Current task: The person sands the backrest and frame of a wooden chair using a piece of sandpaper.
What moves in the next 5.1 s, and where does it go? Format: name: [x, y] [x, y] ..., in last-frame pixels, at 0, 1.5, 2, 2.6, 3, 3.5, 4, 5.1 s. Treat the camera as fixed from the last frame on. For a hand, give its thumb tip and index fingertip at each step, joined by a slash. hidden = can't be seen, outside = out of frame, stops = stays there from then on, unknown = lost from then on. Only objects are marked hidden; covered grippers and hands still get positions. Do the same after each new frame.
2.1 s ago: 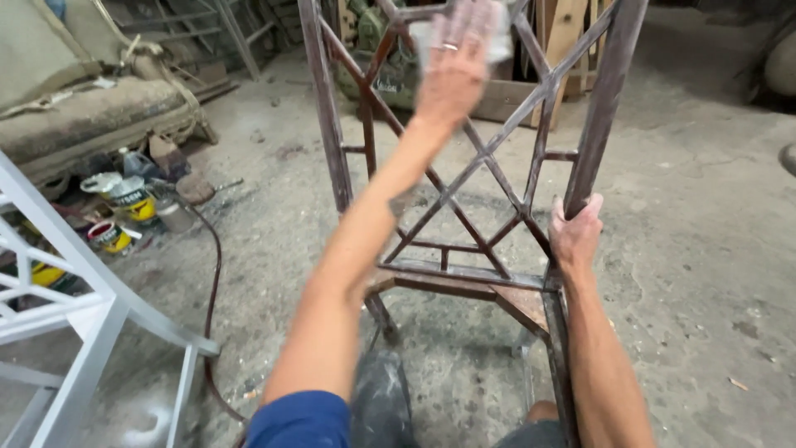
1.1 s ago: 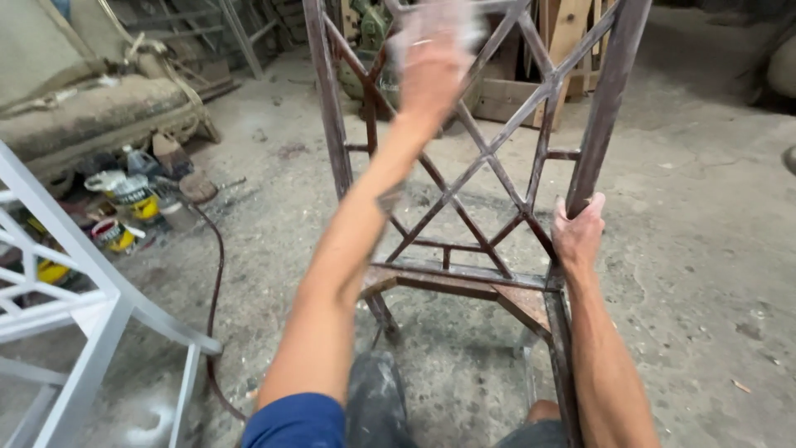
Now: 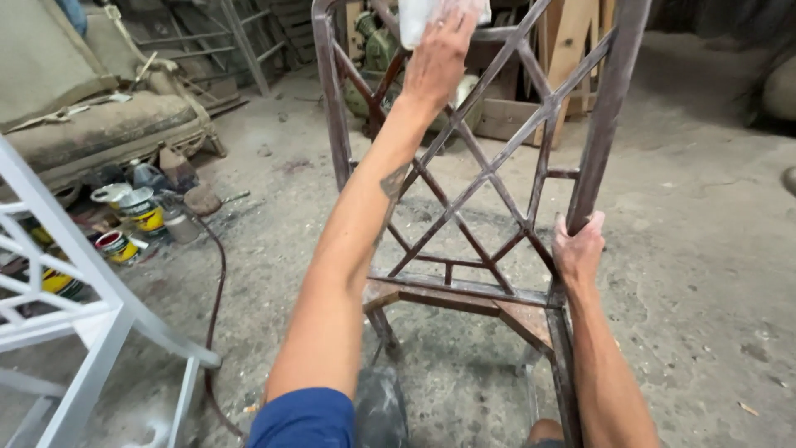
folded gray-white sandpaper: [438, 17] [432, 21] [428, 33] [440, 37] [439, 58] [460, 54] [394, 145] [480, 59]
left hand: [441, 35]/outside [440, 44]/outside [430, 55]/[461, 16] [440, 60]/[474, 18] [449, 87]/[485, 45] [453, 85]/[494, 42] [386, 141]/[385, 122] [337, 129]/[327, 137]
right hand: [562, 215]/[579, 220] [561, 218]/[579, 223] [562, 217]/[579, 222] [566, 217]/[582, 222] [561, 218]/[577, 220] [561, 219]/[578, 222] [548, 211]/[592, 193] [488, 101]/[482, 35]

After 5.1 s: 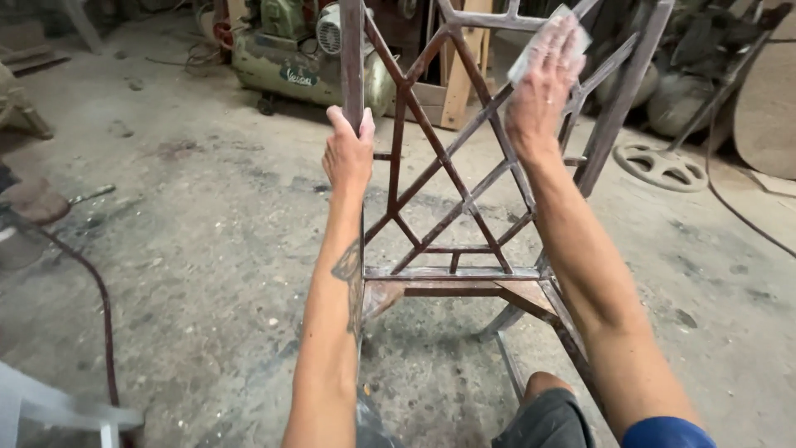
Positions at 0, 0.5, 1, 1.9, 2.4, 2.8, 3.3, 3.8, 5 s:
folded gray-white sandpaper: [549, 47] [511, 54] [540, 52] [467, 44] [502, 38] [547, 82] [532, 88] [581, 95] [530, 94]
right hand: [551, 92]/[557, 23] [530, 91]/[514, 30] [543, 93]/[529, 25] [481, 80]/[470, 19] [510, 65]/[501, 1] [548, 105]/[555, 50] [540, 111]/[521, 66] [583, 102]/[573, 85] [507, 76]/[526, 81]

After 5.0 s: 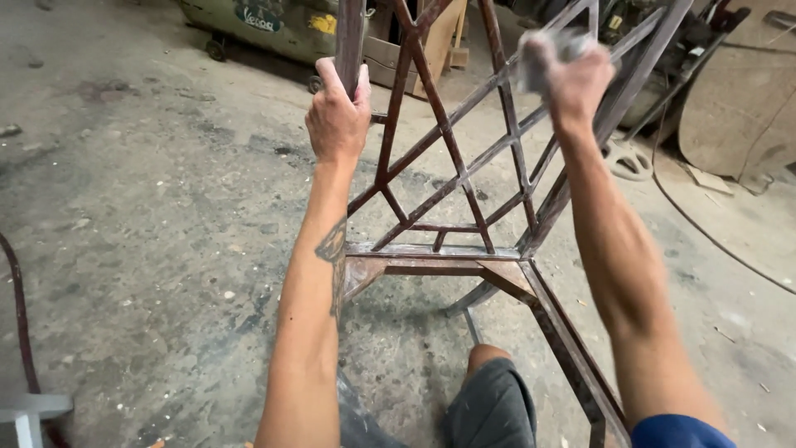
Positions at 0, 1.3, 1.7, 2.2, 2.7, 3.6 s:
folded gray-white sandpaper: [551, 60] [521, 92] [601, 130] [561, 196] [586, 231] [565, 196]
left hand: [364, 69]/[340, 71] [369, 69]/[345, 72] [370, 69]/[345, 64] [555, 232]/[563, 196] [577, 246]/[586, 205] [554, 215]/[584, 176]
right hand: [531, 35]/[547, 44] [515, 68]/[522, 95] [610, 126]/[596, 133] [572, 202]/[561, 180] [606, 213]/[575, 214] [530, 292]/[532, 294]

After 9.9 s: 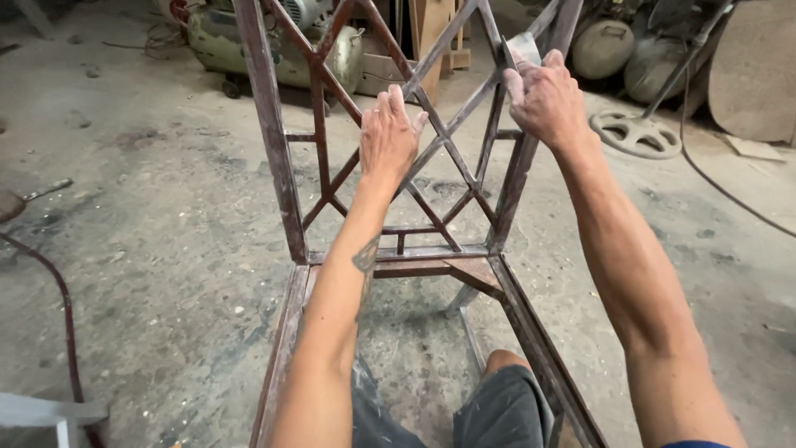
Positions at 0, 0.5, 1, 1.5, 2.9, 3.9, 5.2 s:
folded gray-white sandpaper: [522, 55] [540, 36] [514, 59] [509, 88] [497, 103] [498, 80] [513, 54]
left hand: [424, 114]/[393, 83] [424, 113]/[394, 85] [424, 114]/[391, 84] [440, 133]/[392, 84] [435, 133]/[394, 83] [435, 133]/[393, 84] [431, 126]/[395, 81]
right hand: [508, 73]/[518, 89] [541, 62]/[565, 52] [500, 82]/[509, 87] [524, 123]/[491, 69] [510, 137]/[485, 73] [494, 101]/[513, 64] [514, 90]/[528, 40]

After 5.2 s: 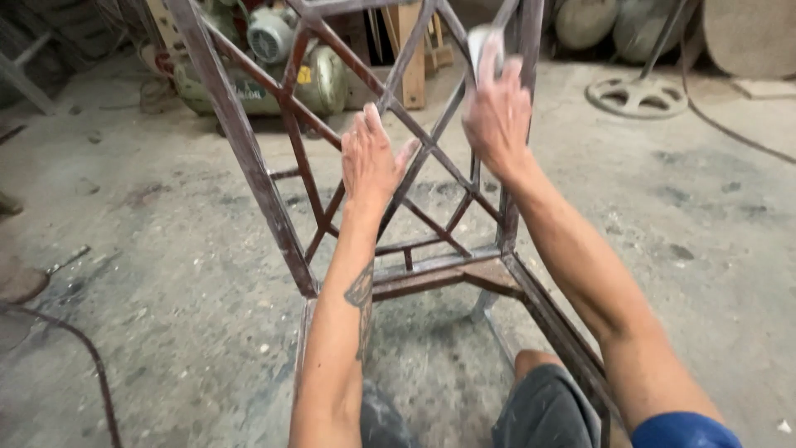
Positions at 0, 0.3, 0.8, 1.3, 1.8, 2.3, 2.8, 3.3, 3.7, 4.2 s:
folded gray-white sandpaper: [485, 52] [500, 26] [493, 42] [473, 112] [474, 81] [464, 67] [451, 57] [511, 115] [522, 250] [525, 254]
left hand: [415, 140]/[369, 103] [417, 142]/[370, 105] [415, 143]/[369, 106] [414, 144]/[367, 106] [414, 143]/[367, 106] [414, 143]/[369, 105] [413, 145]/[370, 106] [401, 144]/[368, 104] [445, 123]/[457, 82] [492, 208]/[483, 183]
right hand: [494, 88]/[498, 35] [483, 46]/[511, 9] [500, 71]/[499, 16] [485, 135]/[483, 92] [490, 109]/[484, 59] [487, 96]/[467, 45] [463, 73]/[454, 28] [518, 146]/[512, 97] [523, 252]/[517, 246] [526, 252]/[522, 255]

